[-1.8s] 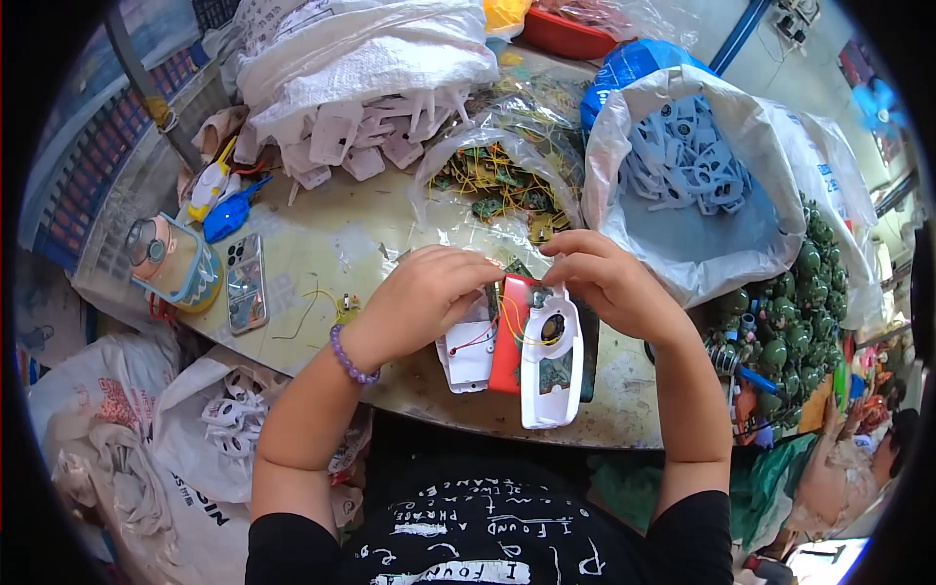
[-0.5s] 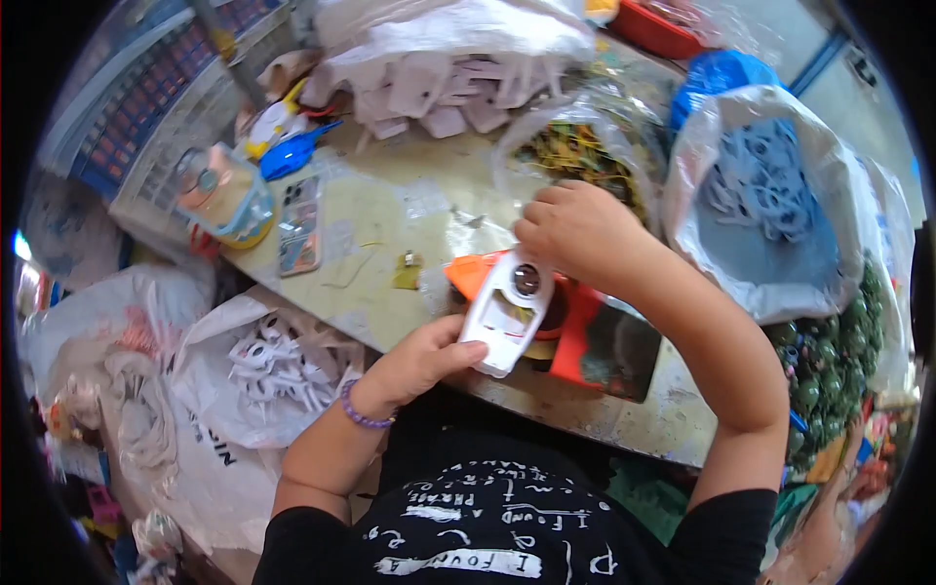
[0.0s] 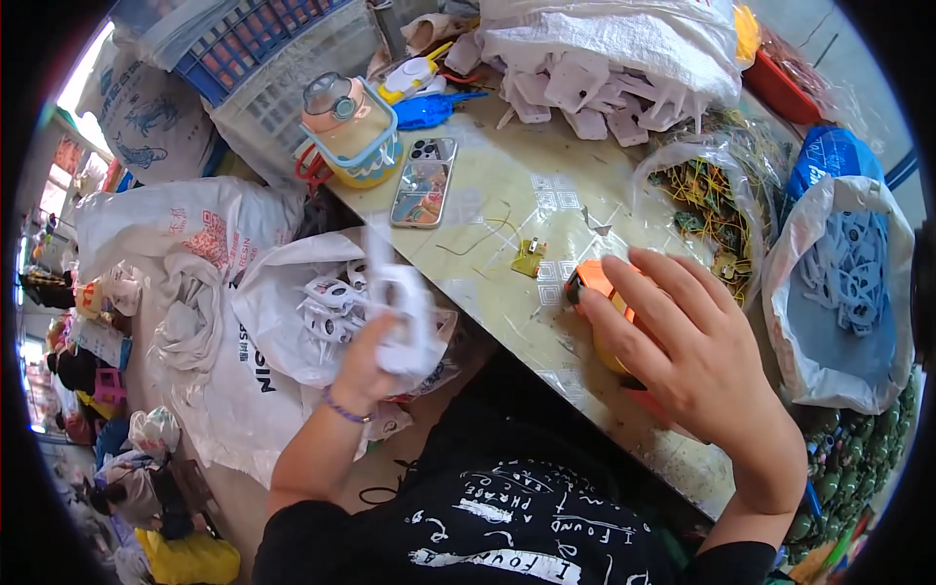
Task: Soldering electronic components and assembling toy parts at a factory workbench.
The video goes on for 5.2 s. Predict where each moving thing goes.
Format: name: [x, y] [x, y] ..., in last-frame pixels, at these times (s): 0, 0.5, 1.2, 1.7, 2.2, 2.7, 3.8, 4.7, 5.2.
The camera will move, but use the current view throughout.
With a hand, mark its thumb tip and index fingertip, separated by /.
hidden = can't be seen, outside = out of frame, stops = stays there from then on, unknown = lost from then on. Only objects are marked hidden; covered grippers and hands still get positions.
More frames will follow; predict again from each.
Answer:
white plastic toy shell with red wire: hidden hidden [569, 88] [560, 302] [647, 312] [647, 312] [657, 334] [683, 344] [693, 350]
small green circuit board: hidden hidden hidden hidden hidden [696, 230] [704, 351] [709, 345] [712, 346]
left hand: [385, 318]/[412, 308] [360, 281]/[315, 253] [556, 120]/[529, 87] [576, 203]/[576, 222] [679, 228]/[673, 214] [707, 223]/[701, 226] [646, 304]/[677, 309] [678, 312]/[683, 306] [680, 332]/[680, 324]
right hand: [629, 343]/[597, 295] [622, 434]/[619, 398] [634, 473]/[652, 449] [648, 462]/[668, 442] [651, 470]/[667, 455] [677, 459]/[694, 445] [716, 353]/[719, 338] [723, 348]/[718, 334] [701, 350]/[712, 337]

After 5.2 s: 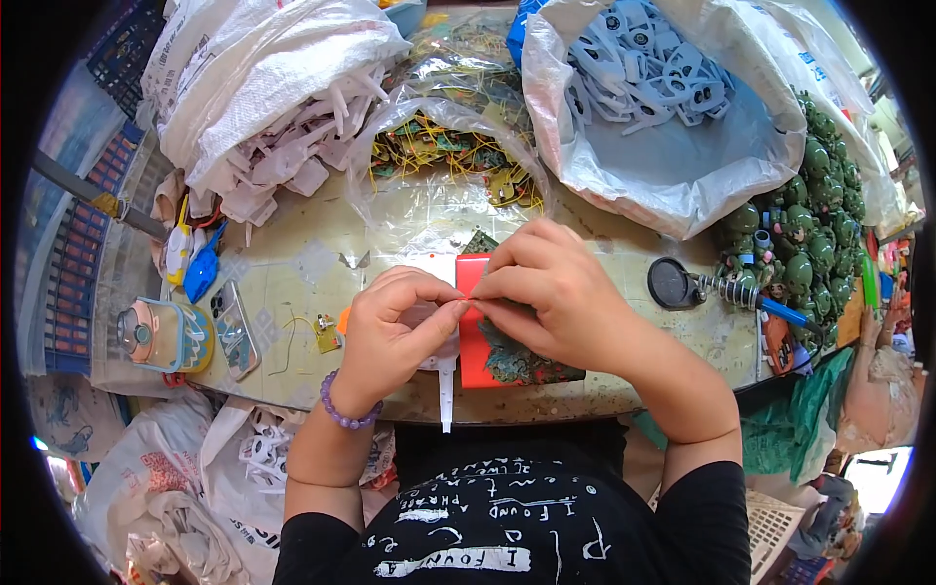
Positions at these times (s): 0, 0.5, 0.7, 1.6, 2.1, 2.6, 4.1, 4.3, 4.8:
white plastic toy shell with red wire: [440, 344] [433, 274] stops
soldering iron with blue and black handle: [777, 309] [777, 309] [777, 309] [777, 309] [777, 309] [805, 334] [577, 414] stops
left hand: [459, 310]/[455, 302] [459, 321]/[462, 312] [461, 320]/[464, 312] [476, 322]/[479, 313] [476, 324]/[476, 315] [470, 320]/[471, 308] [473, 323]/[479, 317] stops
right hand: [490, 311]/[487, 293] [509, 319]/[507, 285] [518, 313]/[509, 276] [521, 313]/[511, 270] [748, 341]/[755, 330] [821, 342]/[824, 336] [570, 481]/[589, 451] stops

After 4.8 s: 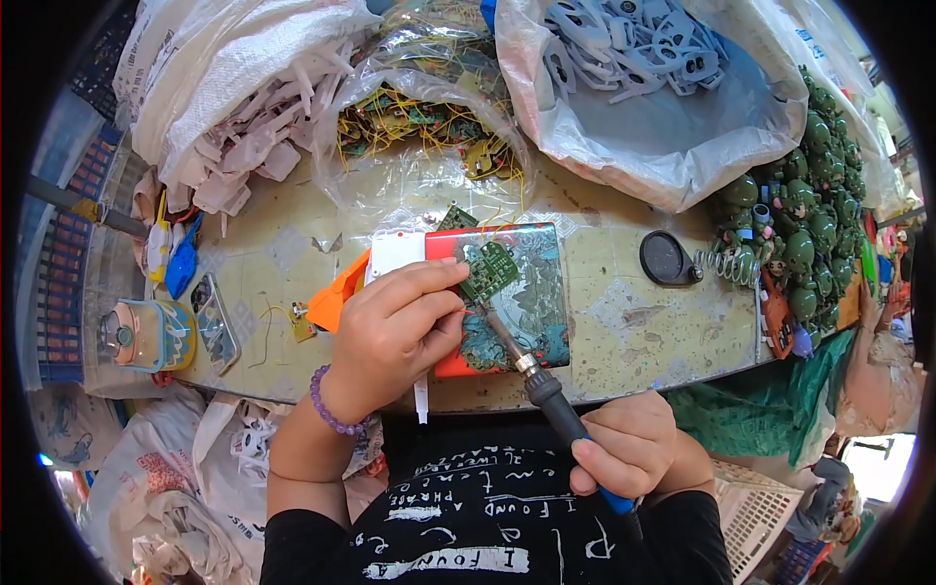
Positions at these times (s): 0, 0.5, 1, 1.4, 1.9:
soldering iron with blue and black handle: [559, 411] [556, 411] [583, 410] [615, 380] [642, 346]
right hand: [556, 479]/[575, 446] [554, 479]/[569, 446] [575, 485]/[598, 448] [624, 455]/[642, 418] [675, 409]/[678, 367]

